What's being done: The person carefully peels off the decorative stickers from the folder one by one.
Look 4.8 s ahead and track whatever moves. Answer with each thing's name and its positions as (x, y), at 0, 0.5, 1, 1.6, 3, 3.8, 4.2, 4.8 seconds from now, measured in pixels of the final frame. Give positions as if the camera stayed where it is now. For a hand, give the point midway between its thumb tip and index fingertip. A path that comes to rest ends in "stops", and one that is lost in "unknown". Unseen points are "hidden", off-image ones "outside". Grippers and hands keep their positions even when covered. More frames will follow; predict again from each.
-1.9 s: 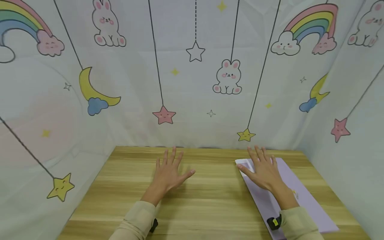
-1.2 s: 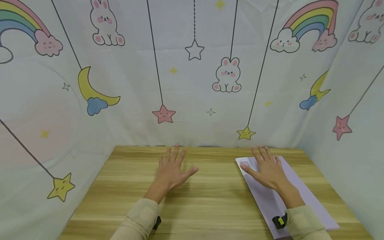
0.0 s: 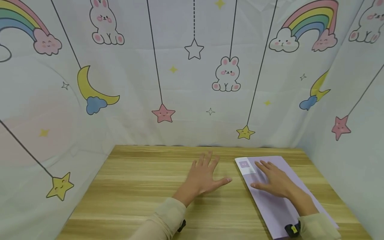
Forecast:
lavender folder: (284, 193) (284, 193) (284, 194) (279, 194) (229, 193) (216, 189) (206, 187) (193, 181)
right hand: (248, 172) (255, 177) (254, 178) (252, 178) (218, 178) (231, 179) (222, 179) unknown

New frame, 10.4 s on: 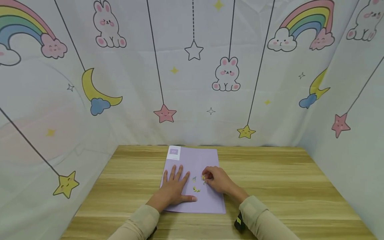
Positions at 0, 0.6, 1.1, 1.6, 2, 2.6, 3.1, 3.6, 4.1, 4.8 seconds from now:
yellow flower sticker: (204, 179) (204, 180) (206, 178) (216, 173) (234, 163) (249, 160) (256, 158) (258, 160) (258, 164) (256, 169)
right hand: (201, 176) (202, 177) (204, 175) (213, 170) (231, 161) (245, 158) (252, 156) (254, 158) (254, 162) (253, 167)

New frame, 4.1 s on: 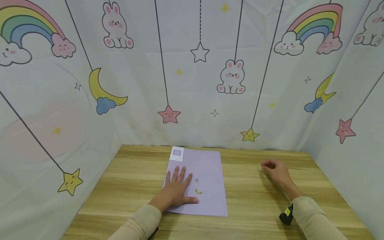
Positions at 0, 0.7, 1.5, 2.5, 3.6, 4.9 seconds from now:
right hand: (258, 165) (256, 170) (257, 169) (240, 163) (212, 167) (196, 176)

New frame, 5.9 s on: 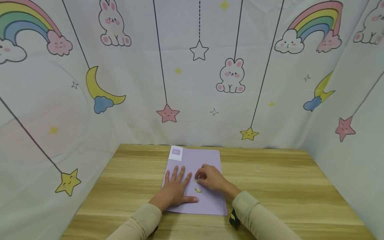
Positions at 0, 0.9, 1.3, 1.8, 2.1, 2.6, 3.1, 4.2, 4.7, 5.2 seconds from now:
purple flower sticker: (196, 180) (197, 179) (198, 179) (200, 178) (202, 178) (206, 176) (208, 174) (219, 167) (225, 164) (230, 162)
right hand: (194, 178) (195, 176) (197, 176) (199, 175) (200, 174) (204, 172) (206, 171) (216, 165) (222, 161) (228, 160)

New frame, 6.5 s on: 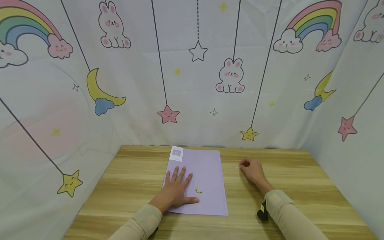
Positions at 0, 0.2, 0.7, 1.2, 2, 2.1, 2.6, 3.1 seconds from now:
right hand: (236, 165) (237, 165) (236, 163) (218, 165) (201, 177) (199, 178) (195, 184) (194, 187)

